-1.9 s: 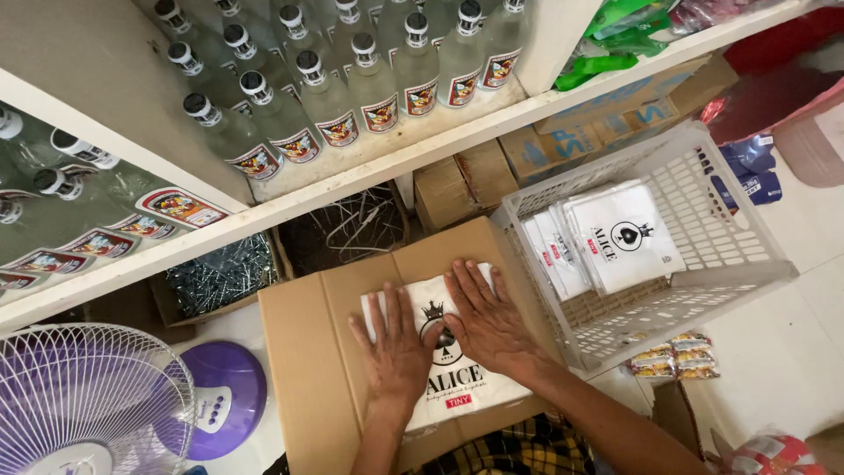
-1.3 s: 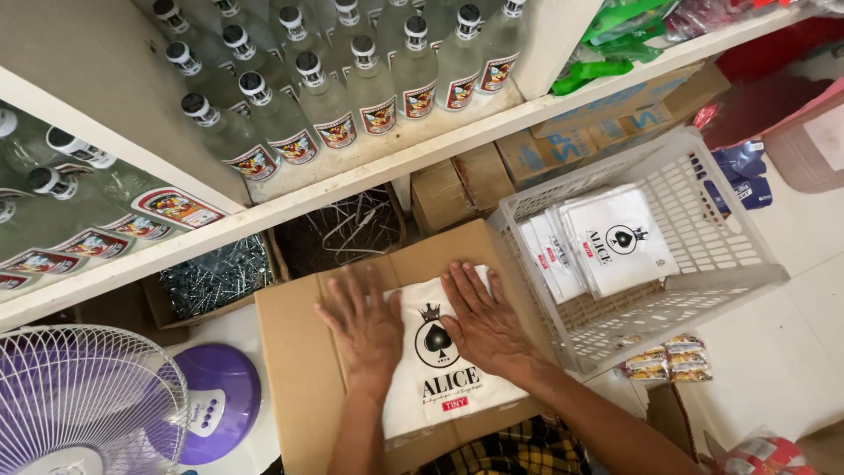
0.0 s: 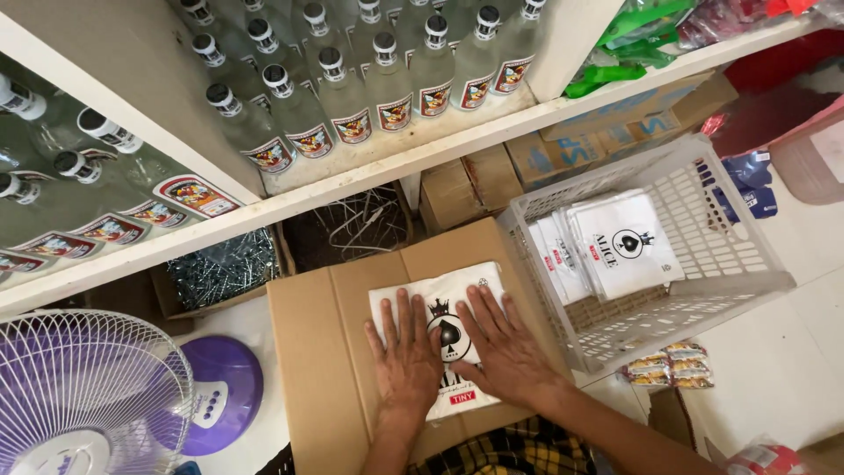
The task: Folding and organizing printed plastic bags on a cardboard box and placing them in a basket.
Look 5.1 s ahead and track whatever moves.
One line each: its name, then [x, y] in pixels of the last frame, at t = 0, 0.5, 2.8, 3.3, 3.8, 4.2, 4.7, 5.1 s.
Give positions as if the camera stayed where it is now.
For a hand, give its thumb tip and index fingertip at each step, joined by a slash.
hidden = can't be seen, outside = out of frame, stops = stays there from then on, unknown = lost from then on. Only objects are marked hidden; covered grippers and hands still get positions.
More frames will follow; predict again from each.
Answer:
white ALICE plastic bag pack: [448, 343] [449, 342] [437, 279] [436, 222] [434, 33] hidden hidden hidden
right hand: [456, 368]/[464, 302] [437, 306]/[459, 257] [493, 277]/[495, 273] unknown

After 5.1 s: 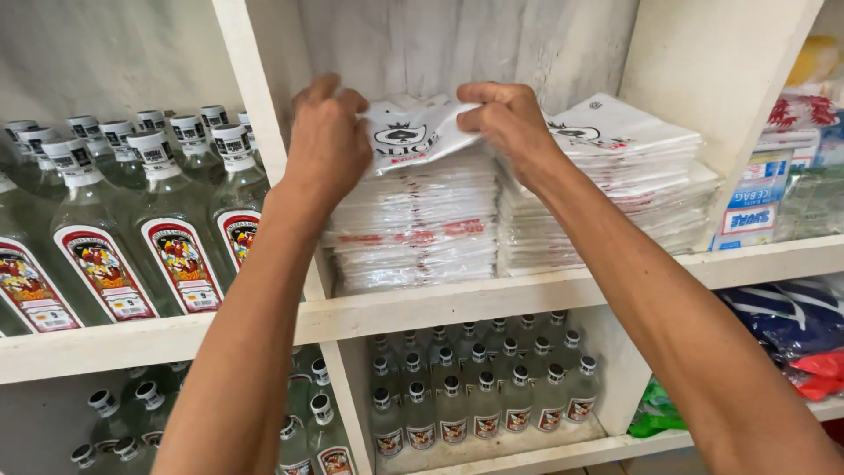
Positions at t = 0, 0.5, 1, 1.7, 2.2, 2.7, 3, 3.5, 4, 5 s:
white ALICE plastic bag pack: [406, 136] [400, 127] [398, 125] [398, 118] [398, 118] [423, 131] hidden hidden hidden hidden
left hand: [355, 138]/[361, 111] [350, 161]/[358, 162] [348, 171]/[367, 145] [354, 164]/[358, 152] [347, 165]/[356, 147] [476, 317]/[471, 284] outside/[563, 443] outside outside outside
right hand: [463, 122]/[459, 92] [470, 155]/[458, 109] [474, 147]/[459, 140] [477, 146]/[455, 129] [487, 165]/[471, 134] [560, 328]/[554, 310] [639, 429]/[632, 413] outside outside outside

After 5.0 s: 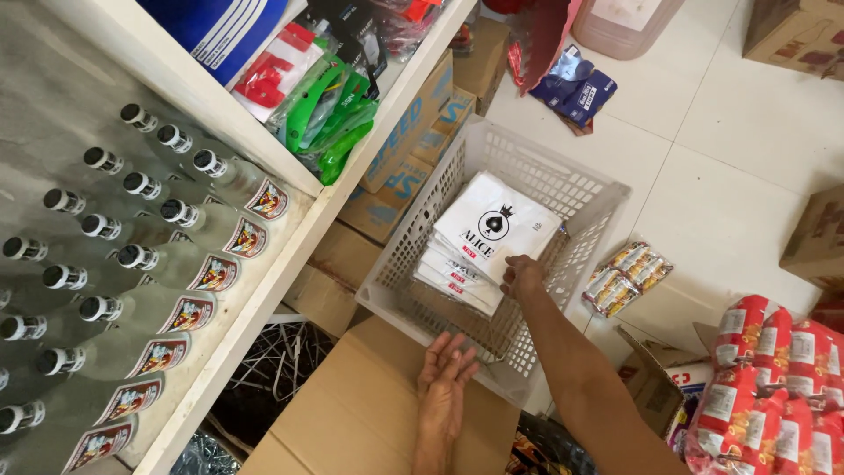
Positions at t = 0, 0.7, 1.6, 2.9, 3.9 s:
white ALICE plastic bag pack: [494, 228] [492, 229] outside outside outside
left hand: [456, 352]/[449, 334] [459, 353]/[450, 335] outside outside outside
right hand: [508, 257]/[515, 263] [503, 247]/[503, 247] [404, 453]/[381, 431] outside/[288, 471] outside/[278, 465]

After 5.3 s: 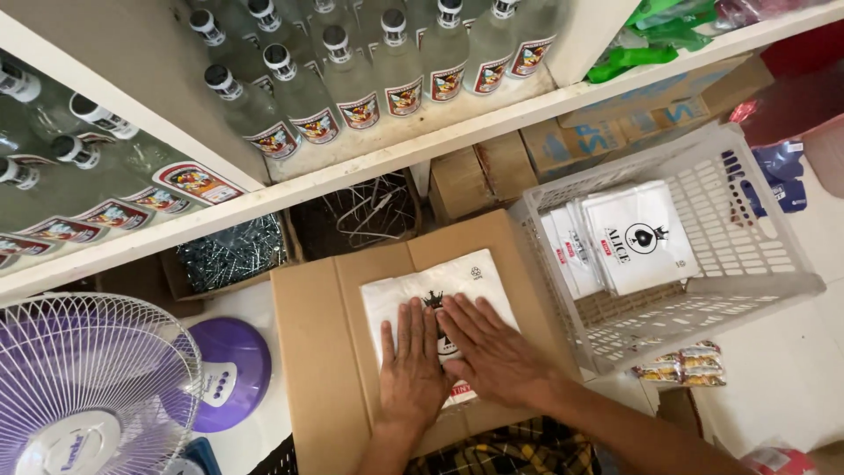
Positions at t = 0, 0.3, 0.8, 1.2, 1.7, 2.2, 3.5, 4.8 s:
white ALICE plastic bag pack: [442, 330] [441, 330] [446, 335] [448, 345] [460, 313] [462, 346] [455, 334] [452, 336]
left hand: [462, 357]/[429, 302] [468, 359]/[427, 306] [445, 348]/[406, 297] [420, 334]/[400, 265] [391, 335]/[391, 321] [429, 305]/[440, 286] [448, 391]/[432, 322] [444, 408]/[436, 321]
right hand: [447, 366]/[445, 310] [447, 329]/[444, 280] [449, 321]/[452, 266] [471, 299]/[473, 261] [547, 322]/[547, 314] [500, 295]/[494, 282] [478, 370]/[459, 316] [480, 391]/[449, 324]

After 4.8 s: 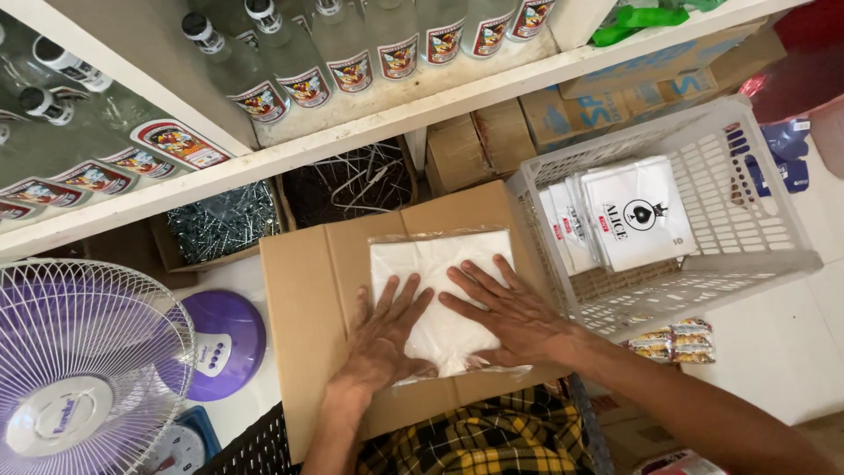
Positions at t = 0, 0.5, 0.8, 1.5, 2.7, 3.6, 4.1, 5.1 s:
white ALICE plastic bag pack: [446, 306] [450, 312] [447, 312] [449, 318] [460, 354] [455, 341] stops
left hand: [435, 377]/[430, 290] [429, 396]/[420, 379] [422, 395]/[403, 392] [420, 389]/[399, 400] [404, 298]/[391, 294] [453, 337]/[434, 290] [432, 330]/[415, 287] [430, 325]/[406, 285]
right hand: [473, 361]/[444, 293] [513, 370]/[492, 354] [512, 379]/[531, 370] [477, 414]/[482, 382] [479, 288]/[481, 258] [466, 333]/[467, 284] [433, 360]/[433, 298] [458, 335]/[451, 285]

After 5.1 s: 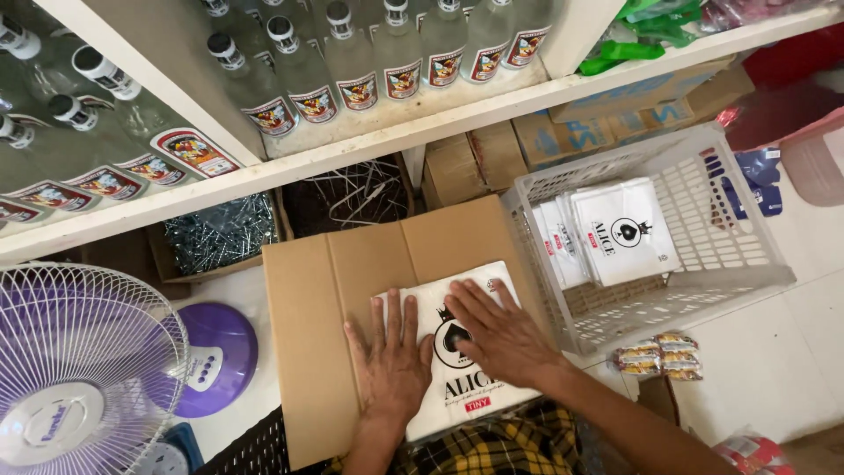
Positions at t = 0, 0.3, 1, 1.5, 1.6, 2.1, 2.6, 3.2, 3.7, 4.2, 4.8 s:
white ALICE plastic bag pack: [460, 348] [456, 344] [461, 344] [459, 345] [458, 341] [462, 354] [461, 353] [453, 301] [473, 228] [504, 118] hidden
left hand: [431, 336]/[408, 296] [477, 365]/[436, 312] [447, 347]/[415, 289] [455, 343]/[415, 287] [455, 340]/[412, 286] [424, 339]/[411, 276] [429, 330]/[416, 310] unknown
right hand: [457, 345]/[451, 296] [463, 326]/[455, 281] [458, 409]/[447, 350] [460, 325]/[456, 278] [462, 314]/[460, 268] [481, 312]/[479, 265] [525, 314]/[514, 303] [504, 312]/[495, 292] unknown

